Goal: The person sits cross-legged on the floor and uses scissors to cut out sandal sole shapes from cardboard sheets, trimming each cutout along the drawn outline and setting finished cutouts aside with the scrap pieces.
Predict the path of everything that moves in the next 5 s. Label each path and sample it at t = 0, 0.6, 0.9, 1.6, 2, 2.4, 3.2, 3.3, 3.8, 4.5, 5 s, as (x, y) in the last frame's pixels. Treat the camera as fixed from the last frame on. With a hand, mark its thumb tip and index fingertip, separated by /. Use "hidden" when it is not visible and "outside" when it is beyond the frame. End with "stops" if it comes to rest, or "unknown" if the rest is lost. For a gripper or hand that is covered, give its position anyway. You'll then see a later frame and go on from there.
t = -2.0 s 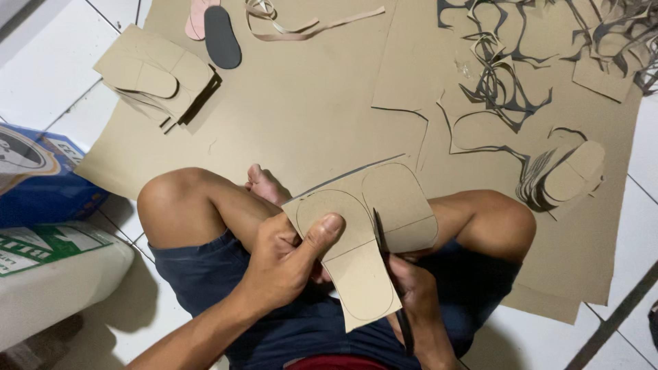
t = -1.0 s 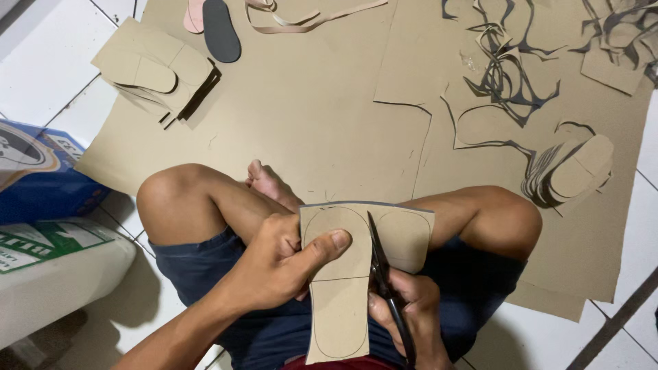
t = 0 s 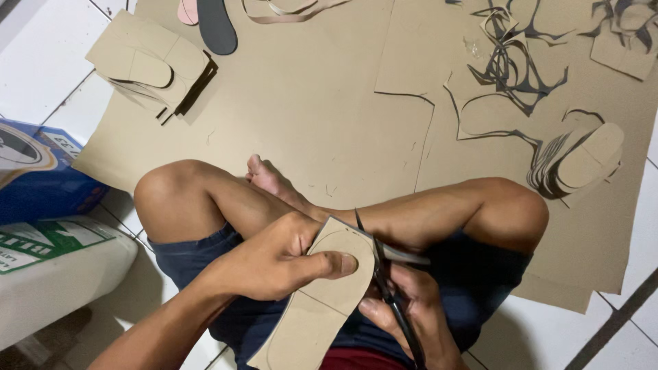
black scissors: (386, 283) (382, 267) (387, 277) (388, 283) (389, 277) (386, 284) (385, 291) (386, 291) (390, 296) (403, 316) (400, 292)
tan sole cutout with dark grey back: (320, 301) (302, 243) (309, 262) (307, 262) (309, 245) (308, 236) (327, 224) (329, 226) (340, 241) (359, 269) (370, 286)
tan cardboard piece with sole outline: (403, 255) (359, 216) (338, 198) (343, 208) (345, 197) (358, 197) (368, 192) (364, 200) (388, 210) (393, 211) (348, 196)
left hand: (343, 266)/(335, 275) (338, 239)/(347, 225) (339, 240)/(351, 222) (341, 259)/(347, 237) (338, 253)/(334, 199) (342, 251)/(342, 220) (327, 230)/(339, 220) (332, 235)/(346, 224) (341, 241)/(349, 248) (356, 262)/(371, 272) (358, 252)/(371, 237)
right hand: (367, 302)/(360, 281) (362, 295)/(361, 266) (379, 302)/(362, 270) (381, 316)/(370, 285) (387, 314)/(371, 286) (388, 322)/(370, 289) (375, 329)/(365, 298) (372, 328)/(363, 296) (365, 317)/(365, 296) (370, 304)/(372, 293) (384, 282)/(375, 255)

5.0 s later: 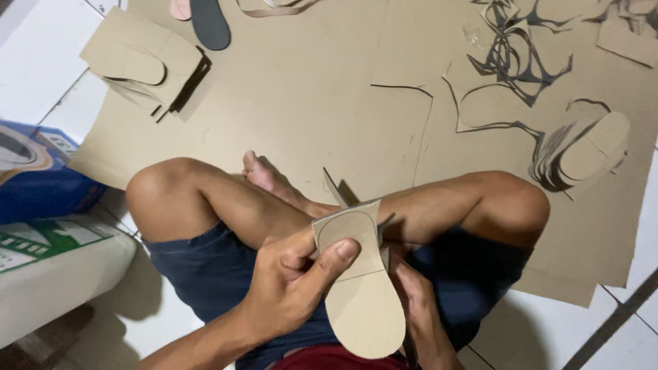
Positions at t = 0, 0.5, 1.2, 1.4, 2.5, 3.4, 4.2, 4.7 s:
black scissors: (396, 288) (388, 272) (385, 285) (387, 286) (380, 287) (383, 276) (377, 283) (374, 284)
tan sole cutout with dark grey back: (359, 283) (362, 289) (351, 297) (354, 302) (309, 306) (300, 261) (290, 251) (286, 242)
tan cardboard piece with sole outline: (337, 192) (375, 196) (342, 202) (346, 203) (364, 205) (359, 192) (361, 202) (364, 212)
left hand: (346, 248)/(361, 233) (345, 256)/(362, 248) (341, 257)/(363, 249) (349, 264)/(368, 262) (328, 269)/(312, 284) (336, 245)/(293, 188) (330, 248)/(335, 243) (322, 258)/(323, 235)
right hand: (379, 278)/(371, 251) (370, 298)/(362, 281) (360, 301)/(358, 286) (369, 297)/(359, 267) (363, 314)/(370, 300) (373, 302)/(356, 272) (374, 318)/(359, 290) (372, 322)/(354, 291)

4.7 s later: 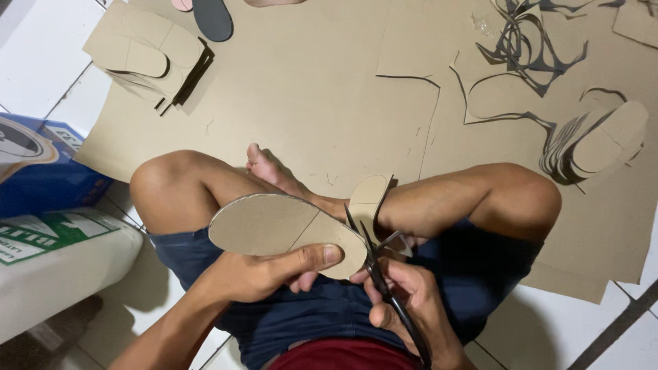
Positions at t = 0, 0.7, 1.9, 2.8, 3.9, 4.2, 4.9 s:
black scissors: (378, 277) (384, 276) (399, 285) (401, 227) (410, 244) stops
tan sole cutout with dark grey back: (289, 234) (296, 220) (352, 235) (322, 205) (333, 244) (340, 230) (355, 227)
left hand: (326, 251)/(327, 228) (330, 241)/(325, 190) (344, 225)/(358, 210) (331, 197)/(341, 179) (332, 228)/(354, 210) (348, 249)/(355, 189) (352, 250)/(361, 212)
right hand: (376, 316)/(358, 284) (363, 301)/(370, 295) (370, 270)/(368, 260) (391, 244)/(381, 239) (399, 275)/(389, 246) (382, 273)/(387, 235) (377, 271)/(413, 244)

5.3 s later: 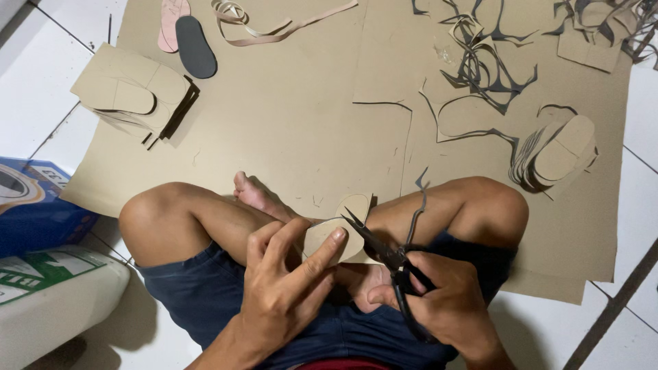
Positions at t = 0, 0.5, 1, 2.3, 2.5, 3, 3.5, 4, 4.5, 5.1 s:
black scissors: (393, 262) (414, 229) (534, 234) (399, 263) (392, 274) (390, 298) (387, 290) (383, 291) (380, 289) (378, 292)
tan sole cutout with dark grey back: (329, 242) (325, 236) (490, 203) (567, 154) stops
tan cardboard piece with sole outline: (356, 213) (356, 213) (360, 215) (327, 250) (323, 268) (344, 314) (349, 310) (345, 312) (334, 316) (310, 316)
thin grey cardboard offcut strip: (417, 208) (417, 208) (417, 208) (212, 232) (205, 239) (211, 299) (210, 297) (210, 282) (212, 267) (206, 240)
left hand: (328, 275)/(341, 234) (319, 228)/(339, 218) (349, 207)/(341, 181) (314, 208)/(331, 198) (325, 225)/(336, 208) (340, 261)/(349, 261) (343, 258)/(345, 267) (344, 259)/(329, 281) (343, 265)/(327, 289) (340, 268)/(281, 280)
right hand: (371, 299)/(404, 285) (399, 238)/(393, 247) (491, 232)/(489, 241) (386, 285)/(375, 294) (374, 301)/(360, 283) (364, 288)/(360, 250) (356, 294)/(353, 265) (372, 314)/(357, 277) (367, 312)/(355, 277) (360, 311)/(357, 282)

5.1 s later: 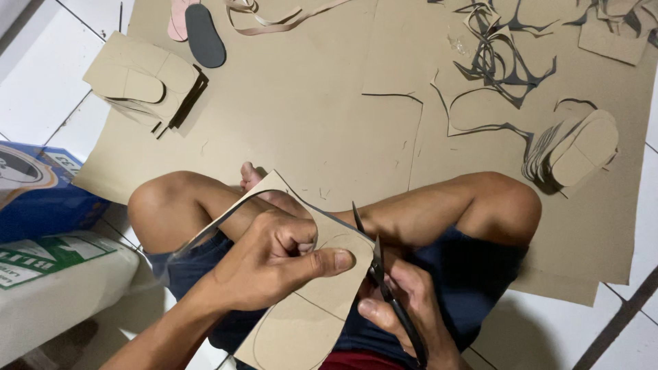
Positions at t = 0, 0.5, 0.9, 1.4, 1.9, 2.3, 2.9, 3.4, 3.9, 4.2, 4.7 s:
black scissors: (382, 285) (371, 289) (378, 269) (379, 276) (378, 277) (378, 278) (377, 283) (377, 281) (379, 291) (388, 304) (398, 296)
tan cardboard piece with sole outline: (311, 303) (264, 289) (284, 241) (284, 246) (285, 238) (285, 229) (290, 216) (303, 204) (316, 226) (329, 248) (346, 271)
thin grey cardboard offcut strip: (211, 226) (239, 155) (286, 108) (320, 107) (352, 111) (386, 120) (432, 144) (482, 175) (477, 245) (393, 172) (402, 199)
left hand: (344, 259)/(285, 269) (320, 219)/(296, 226) (325, 234)/(285, 191) (323, 239)/(267, 183) (328, 240)/(317, 205) (326, 240)/(327, 225) (330, 245)/(332, 244) (315, 216)/(321, 229) (322, 234)/(326, 255) (334, 258)/(337, 284) (332, 249)/(349, 249)
right hand: (364, 303)/(362, 275) (358, 314)/(354, 292) (360, 296)/(354, 268) (374, 307)/(353, 274) (376, 309)/(360, 278) (376, 314)/(357, 280) (377, 324)/(360, 291) (371, 321)/(359, 293) (359, 316)/(364, 302) (355, 309)/(351, 288) (369, 302)/(367, 280)

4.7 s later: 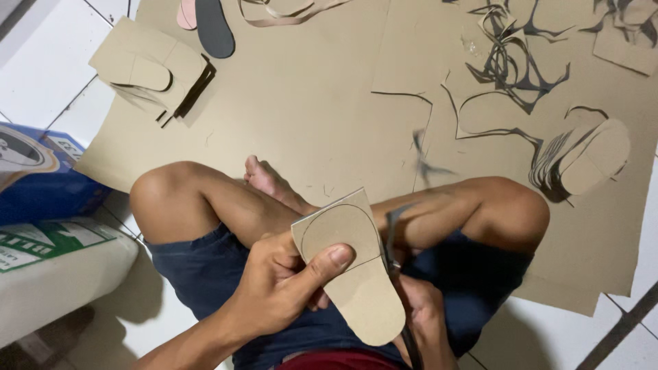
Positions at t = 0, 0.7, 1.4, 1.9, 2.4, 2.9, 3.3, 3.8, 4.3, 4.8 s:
black scissors: (400, 298) (390, 298) (387, 293) (381, 293) (381, 275) (376, 282) (377, 284) (376, 289) (372, 294) (371, 299)
tan cardboard piece with sole outline: (351, 270) (349, 289) (336, 306) (316, 309) (302, 253) (297, 267) (294, 262) (289, 254) stops
thin grey cardboard offcut strip: (411, 200) (441, 217) (423, 212) (410, 213) (418, 226) (409, 227) (388, 209) stops
left hand: (338, 248)/(354, 249) (341, 255)/(354, 268) (335, 276)/(353, 274) (328, 279)/(330, 288) (361, 217)/(358, 211) (325, 253)/(345, 236) (326, 254)/(330, 206) (324, 256)/(334, 238) (316, 272)/(322, 224) (313, 273)/(322, 237)
right hand: (370, 303)/(369, 280) (367, 304)/(358, 285) (370, 309)/(359, 282) (360, 311)/(352, 277) (365, 309)/(359, 281) (372, 321)/(360, 290) (377, 321)/(365, 294) (371, 325)/(361, 300) (356, 329)/(352, 300) (365, 345)/(358, 313)

